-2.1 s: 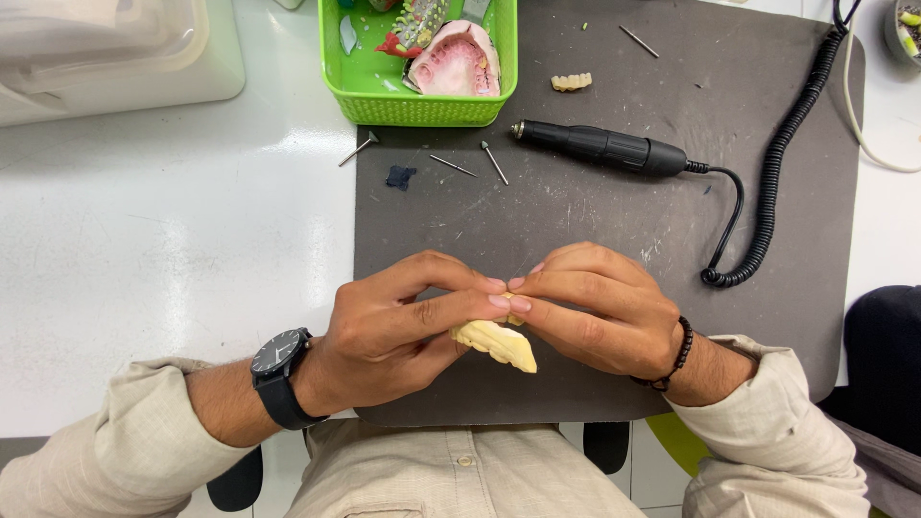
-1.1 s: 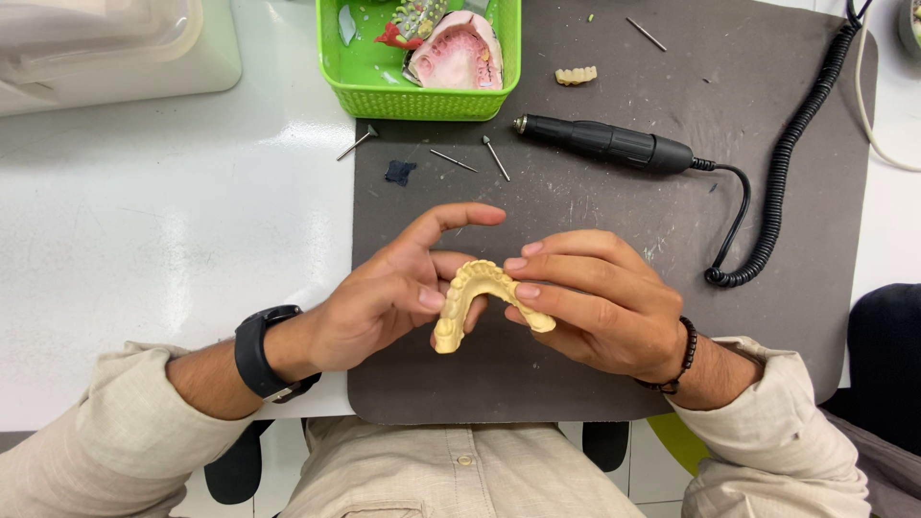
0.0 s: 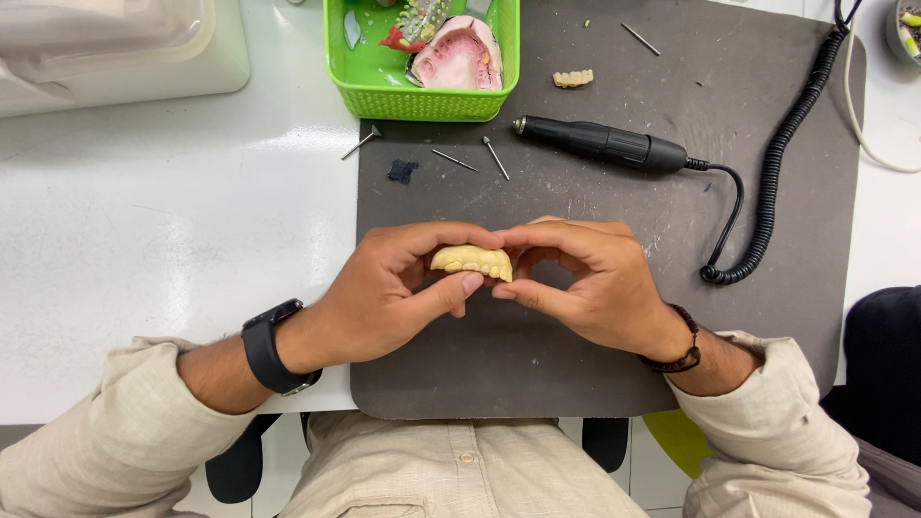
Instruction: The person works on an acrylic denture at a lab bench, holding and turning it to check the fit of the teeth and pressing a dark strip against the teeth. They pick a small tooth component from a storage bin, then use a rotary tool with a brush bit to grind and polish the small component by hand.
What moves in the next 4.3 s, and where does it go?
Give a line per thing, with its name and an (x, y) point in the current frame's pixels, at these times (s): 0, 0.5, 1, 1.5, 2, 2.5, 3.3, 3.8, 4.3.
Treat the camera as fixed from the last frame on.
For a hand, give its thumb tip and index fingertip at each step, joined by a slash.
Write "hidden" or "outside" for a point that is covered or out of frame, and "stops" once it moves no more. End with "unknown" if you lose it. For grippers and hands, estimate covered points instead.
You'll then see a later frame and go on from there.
yellow dental arch model: (472, 262) (476, 274) (497, 240) (505, 253) (510, 236) (526, 274) outside hidden hidden
left hand: (472, 281)/(497, 239) (477, 295)/(482, 227) (450, 227)/(442, 213) (484, 263)/(498, 227) (489, 243)/(500, 207) (503, 277)/(518, 240) outside unknown
right hand: (505, 294)/(498, 240) (507, 288)/(498, 244) (517, 244)/(505, 217) (523, 263)/(508, 226) (539, 251)/(528, 209) (565, 127)/(587, 149) (391, 496)/(314, 342) unknown

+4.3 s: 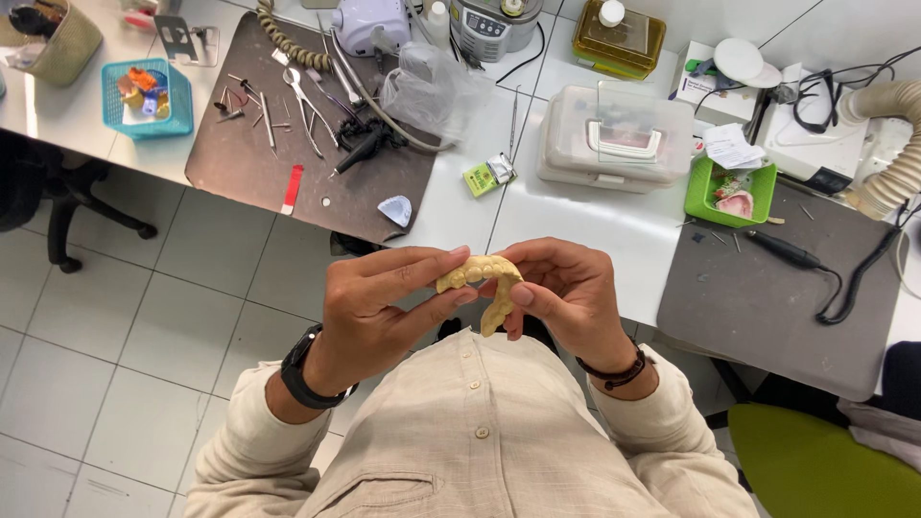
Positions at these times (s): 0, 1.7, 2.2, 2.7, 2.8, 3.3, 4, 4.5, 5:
yellow dental arch model: (492, 279) (92, 71) (59, 84) (68, 73) (65, 66) (26, 82) (32, 152) (70, 151) (65, 81)
white polishing brush bit: hidden hidden hidden hidden outside outside outside (10, 40) outside
right hand: (518, 286)/(500, 259) (90, 72)/(115, 62) (43, 85)/(87, 83) (60, 74)/(93, 69) (60, 68)/(92, 62) (21, 89)/(53, 80) (24, 164)/(61, 152) (60, 163)/(97, 152) (59, 89)/(88, 84)

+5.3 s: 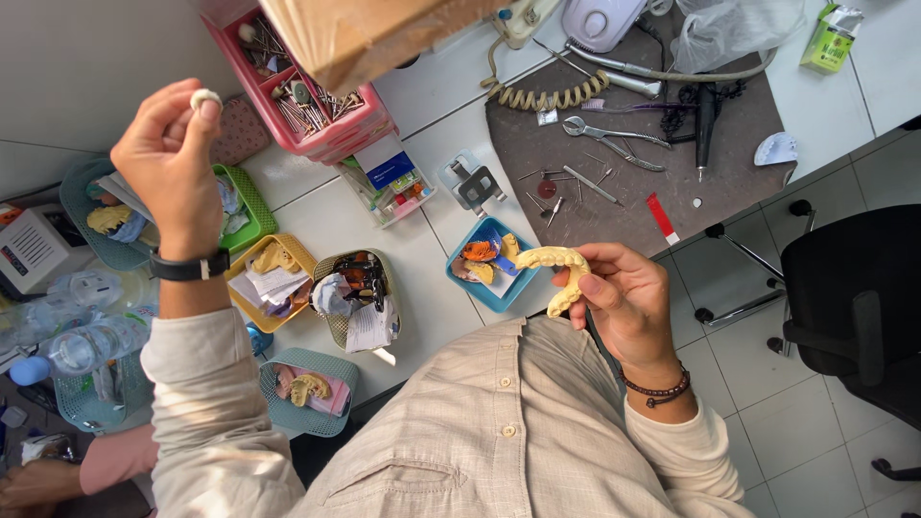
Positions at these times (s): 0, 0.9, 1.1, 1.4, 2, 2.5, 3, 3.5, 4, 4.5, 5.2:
yellow dental arch model: (564, 269) (583, 268) (585, 266) (588, 267) (578, 274) (589, 279) (594, 277) (607, 286) (567, 266) (551, 271) (681, 306)
white polishing brush bit: (204, 99) (242, 106) (286, 127) (355, 158) (497, 223) (486, 192) (393, 109) (302, 27) (518, 240) (571, 250) (705, 281)
left hand: (210, 102)/(199, 91) (247, 108)/(249, 85) (242, 106)/(265, 90) (298, 93)/(289, 89) (489, 229)/(508, 186) (466, 198)/(488, 171) (301, 40)/(295, 24) (313, 31)/(315, 10) (516, 255)/(531, 229) (558, 278)/(583, 243) (713, 297)/(747, 257)
right hand: (590, 276)/(576, 252) (609, 274)/(595, 251) (611, 274)/(597, 250) (613, 276)/(599, 252) (618, 288)/(604, 263) (633, 296)/(620, 269) (631, 293)/(620, 268) (647, 304)/(636, 278) (597, 289)/(579, 262) (587, 302)/(571, 271) (772, 360)/(756, 325)

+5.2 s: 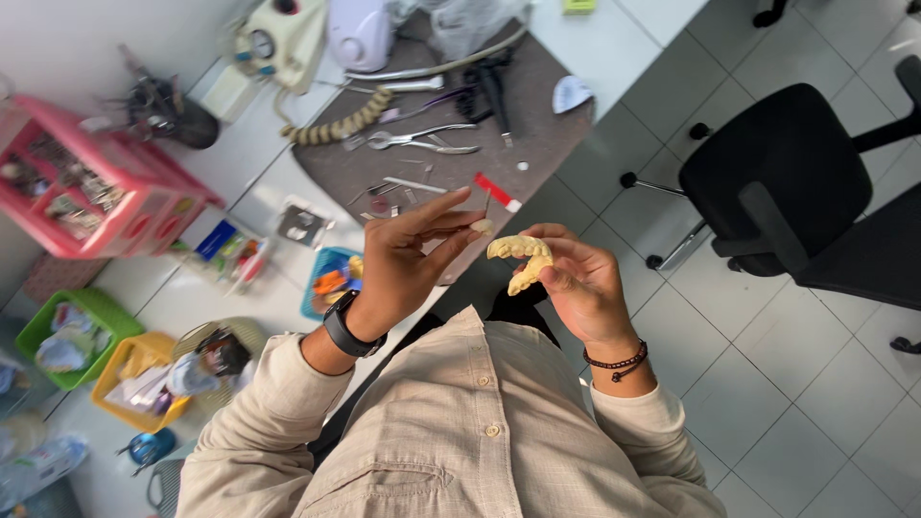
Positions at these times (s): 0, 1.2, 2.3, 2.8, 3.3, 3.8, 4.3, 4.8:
yellow dental arch model: (528, 256) (911, 12) outside outside outside stops
white polishing brush bit: (482, 224) outside outside outside stops
black office chair: (794, 201) (794, 201) hidden hidden hidden hidden (797, 82) (765, 16)
left hand: (470, 235)/(470, 188) outside outside outside (708, 63)/(681, 74) (759, 140)/(748, 151) (731, 90)/(721, 94) (685, 28)/(656, 37)
right hand: (547, 272)/(529, 246) outside outside outside outside (891, 21)/(867, 22) outside outside

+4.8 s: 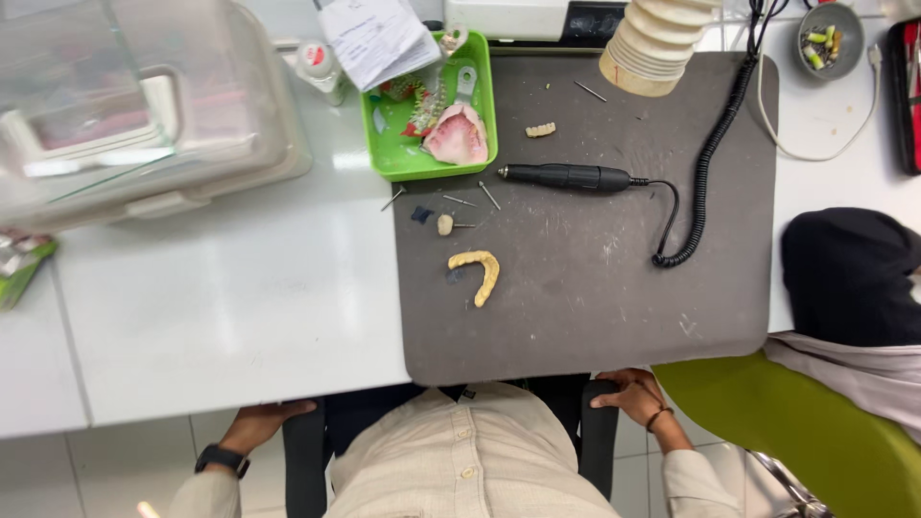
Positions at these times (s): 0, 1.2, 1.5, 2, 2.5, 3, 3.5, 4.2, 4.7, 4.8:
black rotary handpiece with coiled cord: (567, 177) (567, 177) (567, 177) (567, 177) (567, 177) (564, 175) (496, 225) (459, 214) (460, 176) (468, 177)
black office chair: (449, 443) (469, 403) stops
left hand: (330, 397)/(317, 370) (146, 394)/(134, 347) (145, 396)/(128, 344) (141, 397)/(121, 332) (110, 378)/(78, 370) (359, 272)/(356, 265) (498, 240)/(498, 191) (520, 200)/(510, 245) (510, 128)/(524, 184) (522, 129)/(533, 178)
right hand: (573, 399)/(581, 367) (725, 316)/(709, 275) (733, 313)/(712, 278) (731, 300)/(698, 307) (669, 283)/(685, 262) (564, 171)/(578, 136) (486, 226)/(487, 185) (481, 252)/(469, 209) (475, 192)/(483, 156) (479, 193)/(478, 154)

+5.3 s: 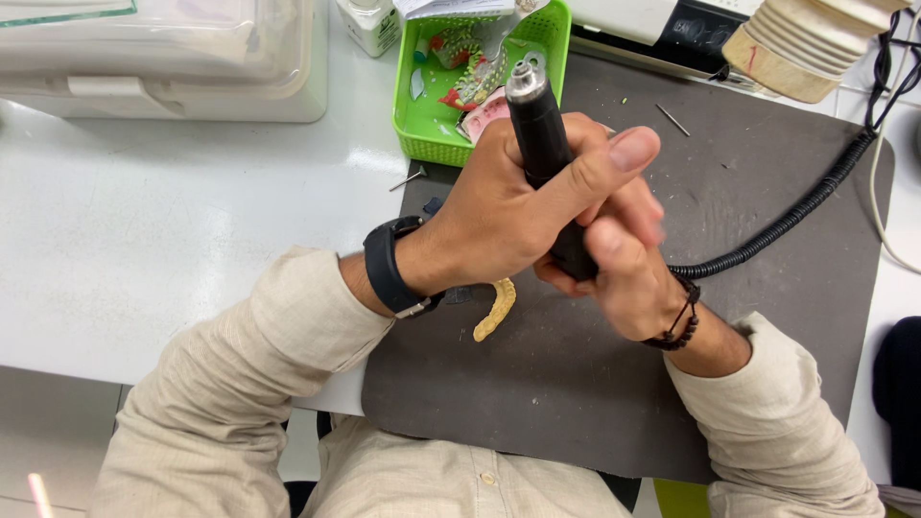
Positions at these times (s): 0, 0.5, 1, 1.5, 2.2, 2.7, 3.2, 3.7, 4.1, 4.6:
white polishing brush bit: (467, 228) (467, 228) (365, 77) (391, 97) (420, 99) (468, 118) (463, 70) hidden hidden hidden
black rotary handpiece with coiled cord: (550, 170) (633, 117) (534, 175) (524, 193) (523, 187) (531, 199) (531, 186) (804, 149) (832, 161) (835, 170)
left hand: (639, 162)/(635, 208) (499, 247)/(488, 199) (364, 80)/(358, 72) (396, 95)/(376, 90) (400, 166)/(418, 124) (504, 245)/(460, 114) (506, 229)/(501, 176) (506, 256)/(470, 257) (477, 203)/(443, 226) (474, 199)/(442, 224)
right hand: (602, 235)/(539, 205) (647, 161)/(596, 197) (532, 206)/(553, 211) (524, 220)/(546, 226) (520, 213)/(543, 226) (555, 224)/(545, 263) (591, 248)/(523, 224) (774, 234)/(718, 156) (810, 244)/(750, 154) (789, 262)/(748, 177)

